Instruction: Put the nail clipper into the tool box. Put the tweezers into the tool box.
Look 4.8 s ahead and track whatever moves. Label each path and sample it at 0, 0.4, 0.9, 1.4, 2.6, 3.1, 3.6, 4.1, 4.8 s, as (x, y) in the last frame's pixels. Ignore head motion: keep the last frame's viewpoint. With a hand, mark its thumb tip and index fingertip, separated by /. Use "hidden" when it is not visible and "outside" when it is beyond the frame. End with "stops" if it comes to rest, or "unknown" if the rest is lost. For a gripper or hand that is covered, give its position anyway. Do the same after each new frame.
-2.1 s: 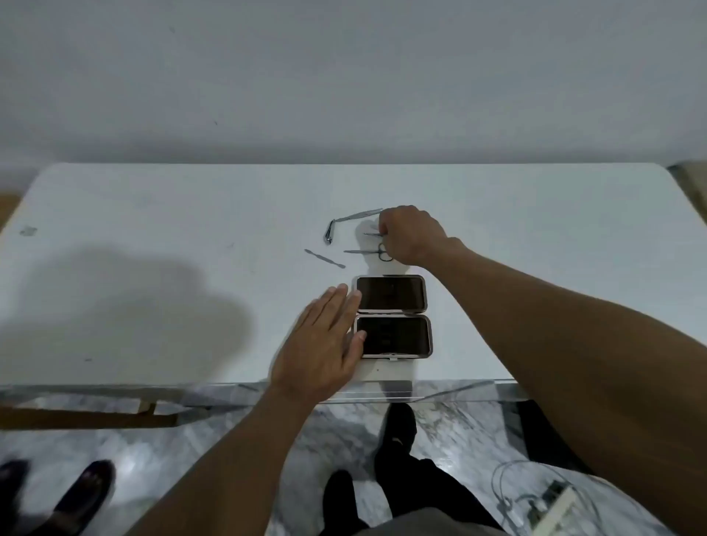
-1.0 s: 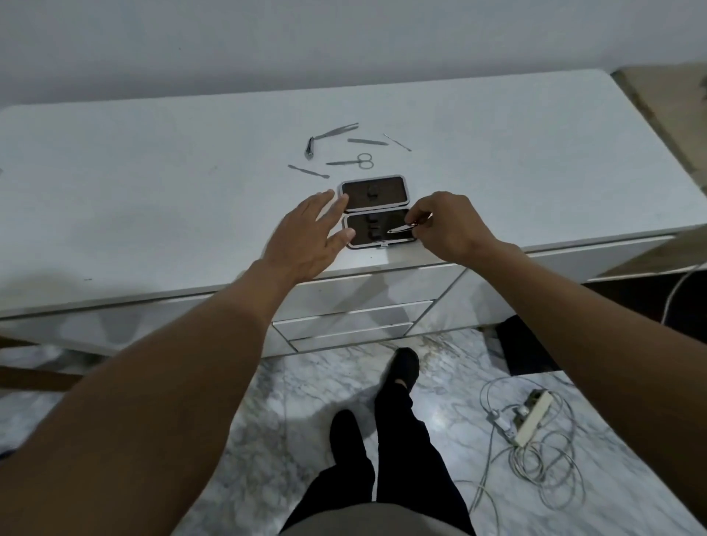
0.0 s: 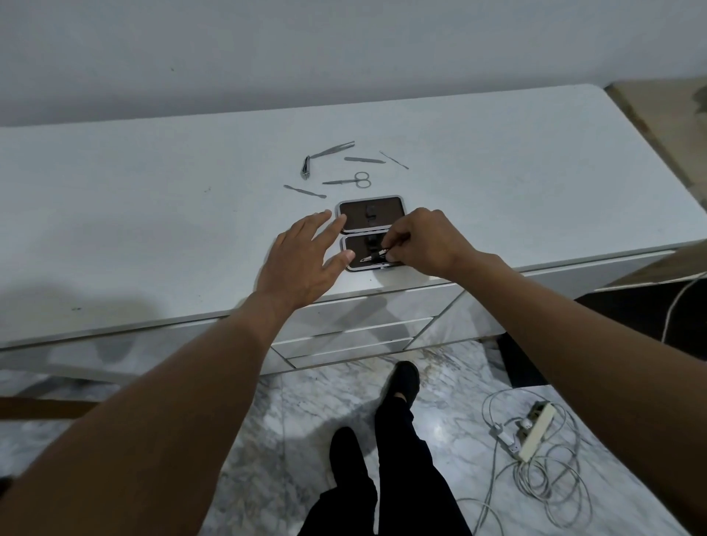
slanted nail clipper: (306, 167) (306, 167) (306, 167) (306, 167) hidden (378, 187) (394, 216) (387, 209) (411, 222)
right hand: (392, 256)/(385, 247) (392, 256)/(382, 249) (392, 255)/(384, 251) (390, 243)/(387, 239) (316, 167)/(308, 170) (391, 191)/(378, 185) (413, 215)/(400, 212) (413, 204)/(394, 203) (415, 225)/(402, 223)

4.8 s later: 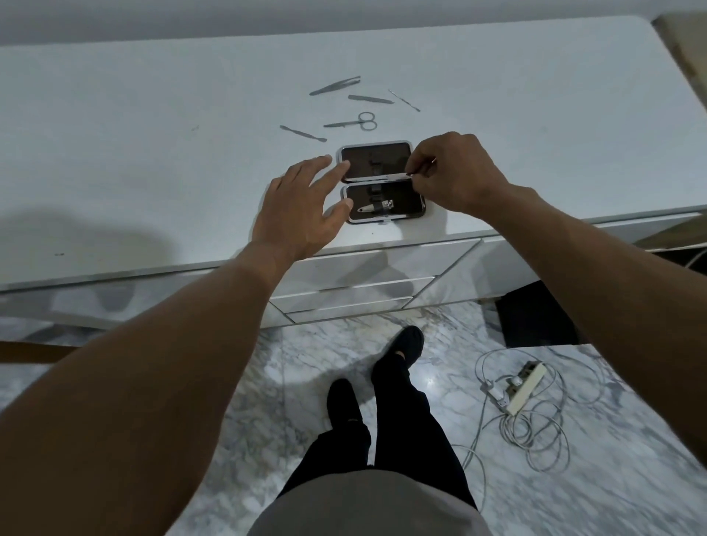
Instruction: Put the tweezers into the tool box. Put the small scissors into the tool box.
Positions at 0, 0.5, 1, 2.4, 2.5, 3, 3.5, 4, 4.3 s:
slanted nail clipper: (420, 170) (396, 185) (394, 184) (374, 188) stops
small scissors: (355, 123) (355, 123) (355, 123) (355, 123) (355, 123) (355, 123) (358, 127) (387, 161) (412, 194)
right hand: (424, 174)/(409, 171) (415, 179)/(403, 178) (413, 176)/(399, 176) (379, 106)/(369, 105) (379, 102)/(370, 101) (370, 100)/(366, 108) (375, 125)/(376, 118) (415, 157)/(413, 160) (438, 189)/(437, 184)

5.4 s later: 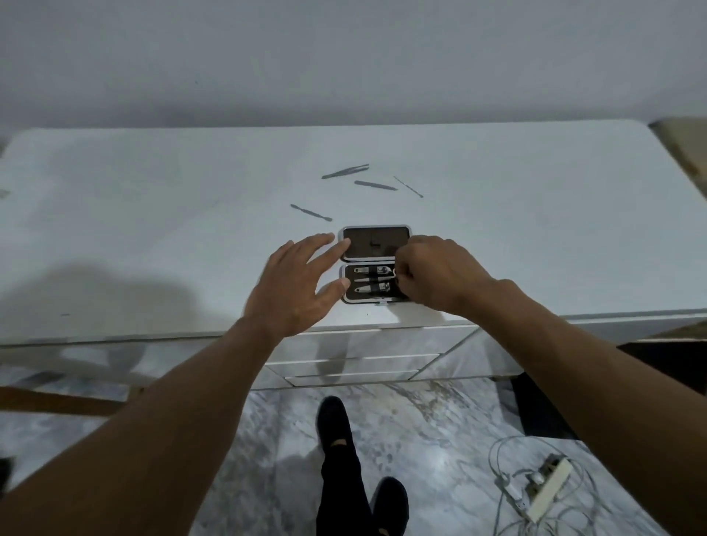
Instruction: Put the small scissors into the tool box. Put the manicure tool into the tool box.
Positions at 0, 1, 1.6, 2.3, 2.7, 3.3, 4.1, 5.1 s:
metal tweezers: (346, 171) (346, 171) (346, 171) (366, 177) (409, 237) (409, 250) (386, 240) (375, 241)
right hand: (407, 272)/(406, 275) (399, 261)/(398, 267) (365, 179)/(359, 168) (381, 174)/(375, 164) (420, 238)/(416, 236) (428, 243)/(423, 247) (408, 232)/(402, 237) (386, 219)/(387, 224)

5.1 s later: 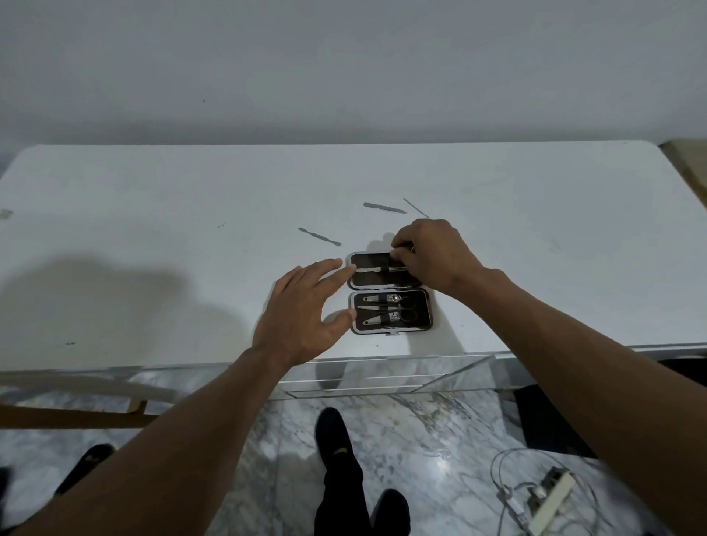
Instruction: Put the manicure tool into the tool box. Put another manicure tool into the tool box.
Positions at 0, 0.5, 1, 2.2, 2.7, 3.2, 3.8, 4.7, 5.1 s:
flat metal nail file: (384, 208) (384, 208) (379, 208) (411, 278) (412, 275) (412, 274) (408, 272) (381, 277) (382, 277)
right hand: (396, 248)/(397, 252) (394, 203)/(393, 203) (398, 199)/(394, 196) (432, 276)/(424, 276) (442, 270)/(418, 270) (445, 265)/(421, 266) (434, 266)/(414, 267) (411, 271)/(390, 271) (412, 270)/(393, 270)

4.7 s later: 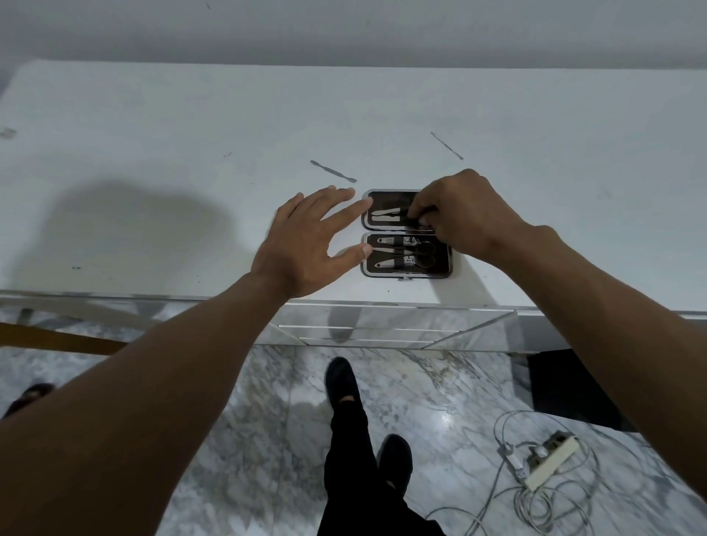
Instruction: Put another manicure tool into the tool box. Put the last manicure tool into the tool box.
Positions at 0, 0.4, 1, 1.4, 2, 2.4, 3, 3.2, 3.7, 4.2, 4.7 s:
double-ended cuticle pusher: (334, 171) (334, 171) (334, 171) (334, 171) (334, 171) (340, 145) (402, 145) (431, 176) (440, 175) (437, 202) (439, 200)
right hand: (433, 213)/(409, 213) (433, 212)/(412, 211) (442, 193)/(424, 194) (366, 158)/(363, 157) (357, 151)/(351, 150) (351, 148)/(354, 144) (410, 143)/(398, 146) (440, 169)/(427, 171) (455, 190)/(449, 182) (454, 196)/(444, 197) (468, 194)/(438, 190)

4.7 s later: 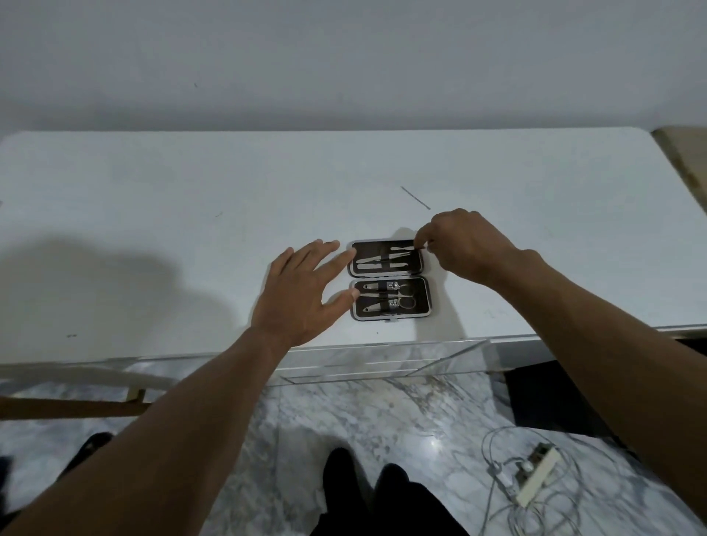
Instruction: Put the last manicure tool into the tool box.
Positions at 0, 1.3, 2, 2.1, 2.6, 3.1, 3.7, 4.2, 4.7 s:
double-ended cuticle pusher: (413, 248) (383, 248) stops
thin metal ear pick: (415, 198) (415, 198) (415, 198) (415, 198) (433, 211) (433, 231) (409, 251) (401, 252) (378, 255)
right hand: (438, 242)/(412, 239) (405, 241)/(395, 245) (435, 209)/(438, 213) (440, 207)/(436, 208) (439, 226)/(448, 217) (454, 234)/(442, 229) (435, 243)/(419, 245) (428, 243)/(411, 247) (408, 245)/(391, 248)

